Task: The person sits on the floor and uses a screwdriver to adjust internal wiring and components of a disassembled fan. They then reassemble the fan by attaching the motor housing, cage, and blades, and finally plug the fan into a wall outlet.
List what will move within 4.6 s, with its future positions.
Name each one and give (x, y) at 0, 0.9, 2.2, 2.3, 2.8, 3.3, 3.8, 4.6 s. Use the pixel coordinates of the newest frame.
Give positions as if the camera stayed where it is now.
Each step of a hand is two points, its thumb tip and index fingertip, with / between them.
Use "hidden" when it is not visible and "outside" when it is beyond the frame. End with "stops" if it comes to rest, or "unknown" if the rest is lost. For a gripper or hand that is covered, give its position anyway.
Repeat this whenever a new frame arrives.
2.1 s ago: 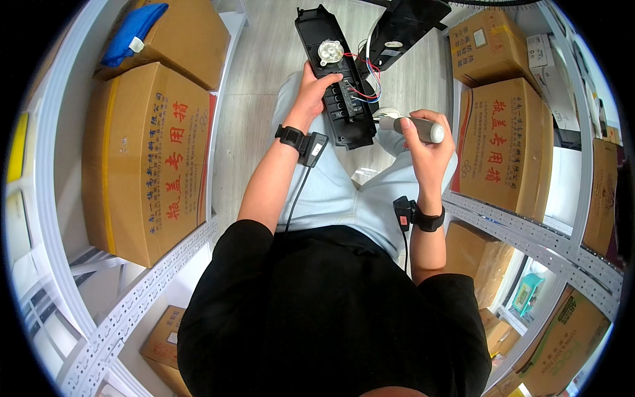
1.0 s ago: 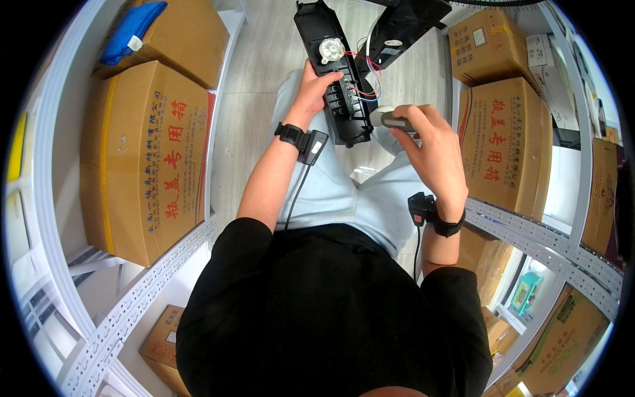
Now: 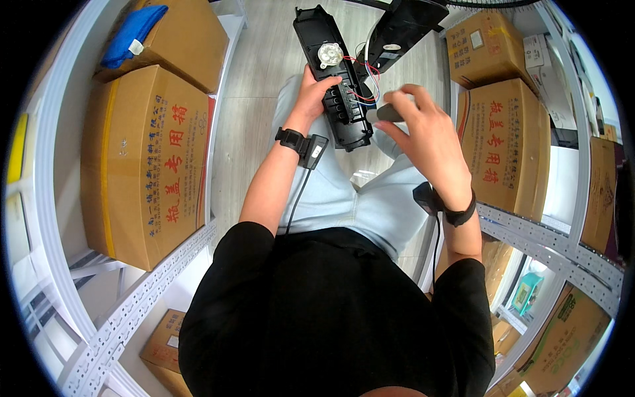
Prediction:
grey-handled screwdriver: (383, 114) (388, 115) (390, 116) (386, 112) (389, 111) (395, 114) (410, 89) (434, 77)
right hand: (389, 119)/(395, 106) (396, 122)/(398, 102) (387, 119)/(396, 98) (386, 118)/(394, 98) (392, 120)/(398, 99) (394, 115)/(404, 100) (415, 90)/(435, 84) (444, 72)/(467, 65)

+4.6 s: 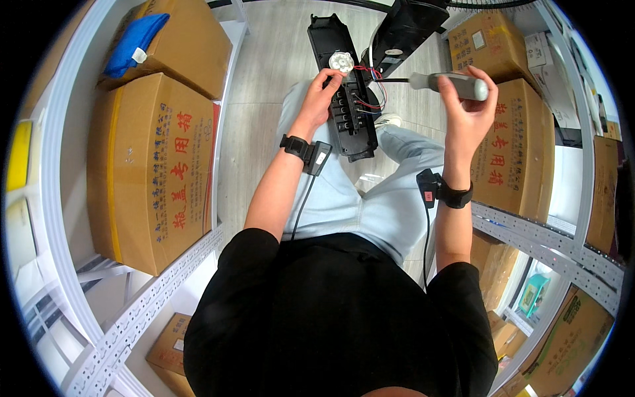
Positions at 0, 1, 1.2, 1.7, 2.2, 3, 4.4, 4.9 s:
grey-handled screwdriver: (435, 82) (375, 81) (373, 82) (361, 48) (436, 67) (377, 71) (357, 58) (362, 58)
left hand: (339, 76)/(343, 77) (333, 74)/(346, 74) (331, 73)/(345, 74) (331, 74)/(348, 84) (340, 77)/(321, 58) (341, 78)/(329, 65) stops
right hand: (444, 77)/(467, 69) (350, 84)/(349, 74) (347, 86)/(346, 76) (344, 46)/(348, 35) (418, 53)/(434, 48) (370, 67)/(384, 61) (362, 62)/(357, 50) (375, 59)/(367, 36)

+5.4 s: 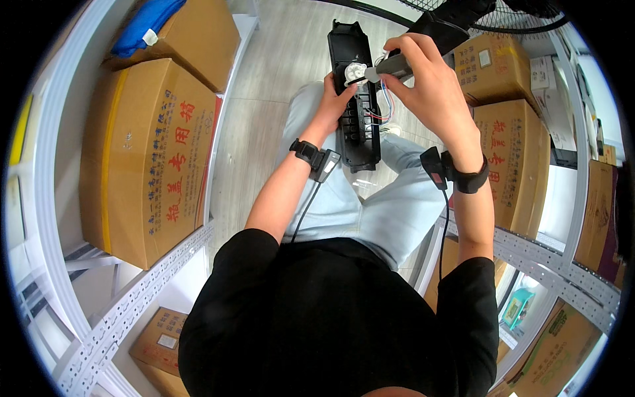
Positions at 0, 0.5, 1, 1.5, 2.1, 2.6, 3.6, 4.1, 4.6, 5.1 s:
grey-handled screwdriver: (386, 68) (383, 71) (392, 72) (419, 79) (453, 95) (381, 94) (438, 76) (416, 73) (409, 71) (404, 61)
left hand: (354, 84)/(339, 71) (355, 86)/(340, 74) (355, 85)/(339, 74) (353, 84)/(353, 71) (349, 82)/(353, 82) (348, 84)/(353, 83) (347, 80)/(344, 73) stops
right hand: (381, 67)/(394, 48) (390, 78)/(389, 52) (394, 75)/(399, 53) (428, 78)/(443, 64) (440, 89)/(448, 77) (361, 92)/(358, 79) (414, 61)/(429, 56) (410, 67)/(426, 66) (402, 64)/(417, 65) (397, 58)/(420, 47)

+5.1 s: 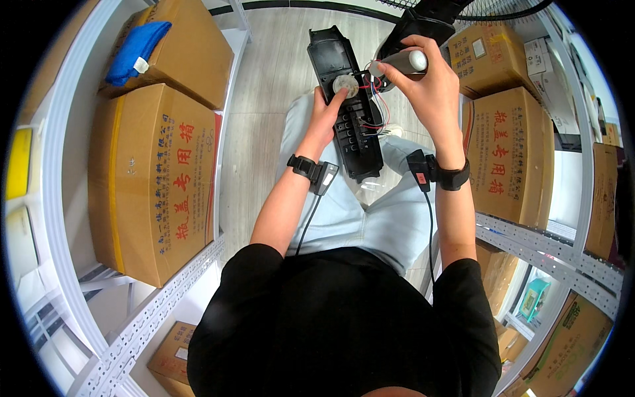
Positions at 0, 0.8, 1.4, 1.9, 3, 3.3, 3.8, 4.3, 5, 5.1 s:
grey-handled screwdriver: (391, 66) (381, 59) (382, 57) (383, 53) (398, 59) (412, 70) (407, 78) (383, 89) (374, 72) (372, 71)
left hand: (344, 89)/(338, 85) (346, 88)/(340, 85) (346, 88)/(339, 84) (347, 88)/(340, 84) (346, 89)/(331, 75) (346, 89)/(318, 68) (342, 88)/(344, 87) stops
right hand: (383, 63)/(405, 48) (378, 60)/(384, 42) (384, 52)/(383, 34) (378, 56)/(380, 32) (403, 60)/(410, 42) (420, 69)/(432, 55) (414, 77)/(429, 63) (374, 94)/(372, 74) (349, 62)/(351, 50) (355, 64)/(357, 53)

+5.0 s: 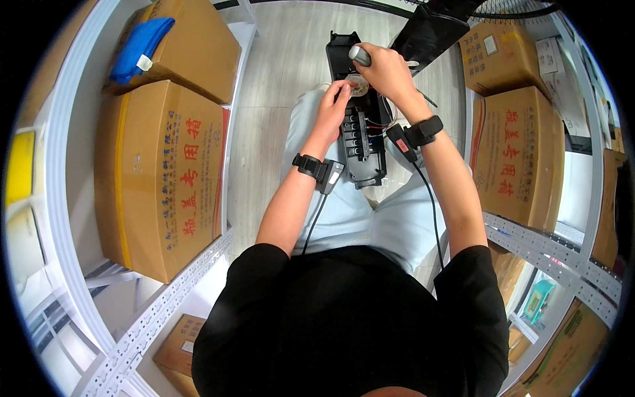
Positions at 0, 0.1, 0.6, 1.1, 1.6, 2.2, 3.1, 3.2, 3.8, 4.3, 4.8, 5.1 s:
grey-handled screwdriver: (382, 70) (380, 70) (381, 96) (398, 113) (387, 127) (383, 124) (386, 112) (397, 101) (380, 89) (376, 86) (382, 101) (460, 82)
black plastic control panel cover: (356, 109) (357, 109) (355, 109) (349, 105) (347, 104) (347, 102) (349, 101) (345, 101) (211, 107) (136, 179) (130, 190) (135, 187)
black wired switch block: (361, 135) (361, 135) (360, 136) (360, 129) (364, 133) (362, 129) (367, 121) (378, 108) (364, 105) (360, 103) (363, 112) (393, 98)
left hand: (348, 85)/(356, 85) (347, 86)/(355, 85) (342, 86)/(328, 67) (334, 82)/(317, 68) (332, 82)/(312, 67) (337, 84)/(313, 67) (341, 86)/(314, 66) (336, 85)/(309, 67) (179, 102)/(187, 95) (115, 189)/(117, 184) (110, 183)/(108, 185) (187, 47)/(174, 34)
right hand: (357, 60)/(359, 48) (363, 63)/(365, 51) (357, 96)/(352, 74) (382, 117)/(372, 97) (367, 128)/(365, 108) (362, 128)/(366, 109) (374, 122)/(379, 99) (388, 112)/(393, 85) (377, 90)/(374, 77) (370, 86)/(369, 74) (371, 97)/(365, 82) (445, 73)/(451, 64)

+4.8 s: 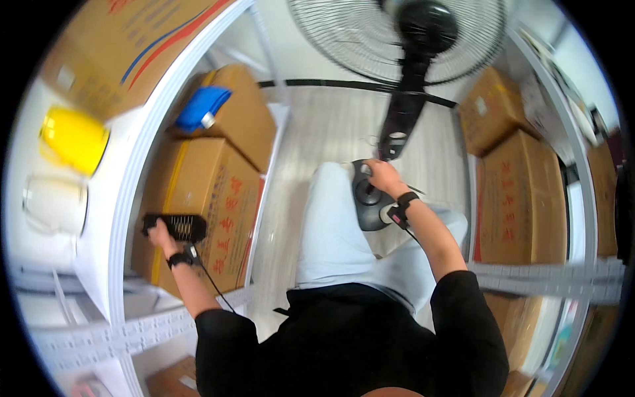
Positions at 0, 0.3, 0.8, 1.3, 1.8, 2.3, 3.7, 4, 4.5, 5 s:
grey-handled screwdriver: (382, 177) (428, 143) (455, 103) (462, 100) (474, 62) (452, 28) (459, 8) (460, 11) (479, 20) (530, 42)
black pedestal fan: (414, 71) (414, 71) (409, 79) (402, 87) (416, 76) (401, 47) (409, 32) (407, 40) (416, 43) outside
black wired switch block: (364, 187) (376, 168) hidden hidden hidden hidden hidden hidden hidden hidden
left hand: (158, 218)/(156, 219) (233, 129)/(224, 117) (412, 99)/(407, 69) (377, 60)/(395, 81) (408, 57)/(430, 66) (406, 25)/(432, 38) (441, 61)/(431, 68) (523, 100)/(516, 76) unknown
right hand: (372, 174)/(367, 162) (413, 139)/(419, 130) (436, 87)/(435, 77) (448, 60)/(428, 75) (449, 36)/(448, 59) (429, 9)/(426, 33) (456, 19)/outside (458, 24)/outside (469, 22)/(465, 2) (502, 37)/(510, 27)

